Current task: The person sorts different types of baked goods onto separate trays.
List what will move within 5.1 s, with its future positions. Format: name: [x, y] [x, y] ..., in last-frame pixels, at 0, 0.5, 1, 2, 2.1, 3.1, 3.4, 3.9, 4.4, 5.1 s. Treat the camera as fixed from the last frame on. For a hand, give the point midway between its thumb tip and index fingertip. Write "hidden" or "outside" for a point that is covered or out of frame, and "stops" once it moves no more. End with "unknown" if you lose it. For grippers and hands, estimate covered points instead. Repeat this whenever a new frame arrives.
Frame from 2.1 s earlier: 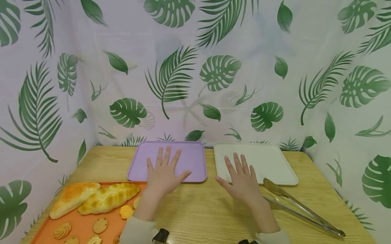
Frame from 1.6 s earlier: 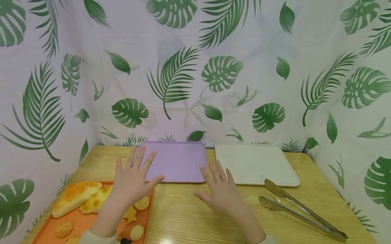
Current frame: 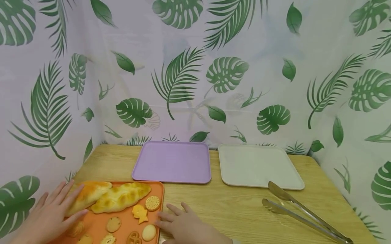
orange tray: [110, 216] [133, 216] [156, 216] [203, 216] [207, 217] [212, 217] stops
metal tongs: [306, 214] [306, 214] [306, 214] [306, 214] [306, 214] [306, 214] [306, 214] [301, 212] [304, 211] [310, 196]
left hand: [102, 191] [106, 201] [124, 205] [166, 206] [169, 205] [173, 207] [172, 207] unknown
right hand: [166, 224] [189, 225] [211, 226] [256, 228] [259, 229] [280, 193] [287, 192] [292, 199] [294, 201] [299, 190]

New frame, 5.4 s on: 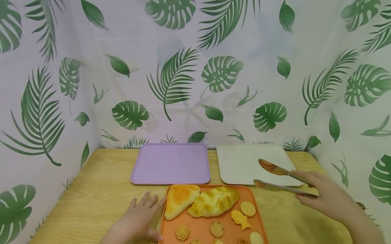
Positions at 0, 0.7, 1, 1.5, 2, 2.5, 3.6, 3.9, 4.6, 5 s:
metal tongs: [301, 186] [287, 200] [284, 202] [286, 202] [285, 202] [281, 202] [294, 189] [302, 182] [311, 180] [303, 173]
round patterned cracker: [248, 209] [248, 209] [248, 209] [248, 209] [248, 209] [248, 207] [258, 186] [268, 174] [283, 167] [279, 160]
right hand: [290, 181] [276, 194] [274, 198] [275, 198] [275, 198] [271, 199] [282, 184] [291, 177] [301, 172] [295, 166]

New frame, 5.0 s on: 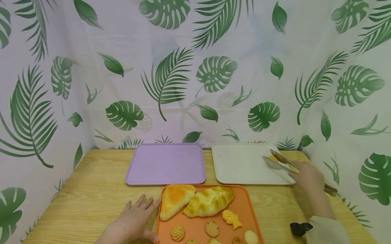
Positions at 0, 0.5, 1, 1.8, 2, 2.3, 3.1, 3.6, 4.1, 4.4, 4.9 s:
metal tongs: [296, 171] [293, 169] [294, 168] [292, 179] [290, 185] [286, 197] [272, 217] [268, 218] [272, 216] [272, 219] [277, 215]
right hand: [288, 164] [286, 161] [287, 161] [283, 173] [281, 178] [274, 189] [259, 211] [257, 213] [261, 211] [259, 212] [263, 208]

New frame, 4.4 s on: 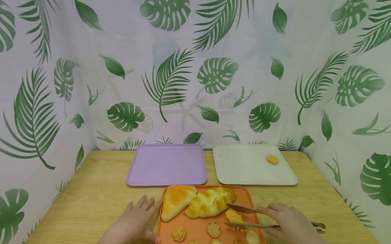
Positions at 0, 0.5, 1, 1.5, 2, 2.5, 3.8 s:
metal tongs: [273, 220] [278, 216] [273, 215] [275, 213] [281, 194] [287, 179] [310, 180]
fish-shaped biscuit: [234, 217] [235, 216] [236, 217] [237, 214] [244, 192] [252, 174] [279, 170]
right hand: [260, 213] [265, 209] [261, 210] [263, 206] [270, 189] [276, 175] [298, 173]

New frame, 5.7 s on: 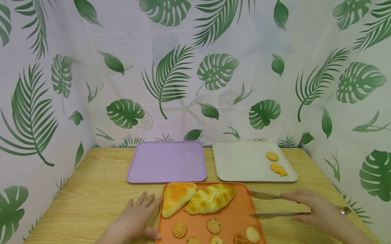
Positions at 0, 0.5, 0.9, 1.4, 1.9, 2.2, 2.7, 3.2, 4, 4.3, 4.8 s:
metal tongs: [296, 207] [288, 221] [282, 213] [283, 213] [279, 209] [279, 206] [283, 193] [287, 173] [284, 158] stops
smooth pale round cookie: [252, 235] [252, 235] [248, 222] [247, 219] [244, 213] [244, 211] [247, 196] [253, 172] [256, 155] stops
right hand: [284, 200] [277, 215] [271, 207] [272, 207] [268, 202] [268, 199] [272, 187] [276, 169] [275, 154] stops

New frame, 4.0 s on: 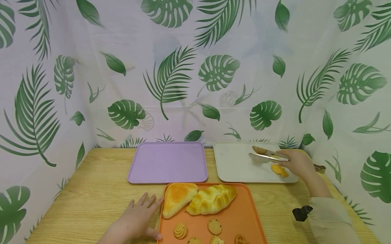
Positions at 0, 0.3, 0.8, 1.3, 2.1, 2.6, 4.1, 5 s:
metal tongs: [285, 159] [284, 157] [284, 157] [285, 159] [295, 181] [293, 203] [281, 225] [285, 220]
brown pretzel-shaped cookie: [241, 239] [241, 239] [241, 239] [241, 239] [241, 239] [241, 239] [242, 237] [243, 223]
right hand: [276, 155] [275, 153] [274, 153] [277, 154] [284, 174] [280, 196] [270, 221] [272, 216]

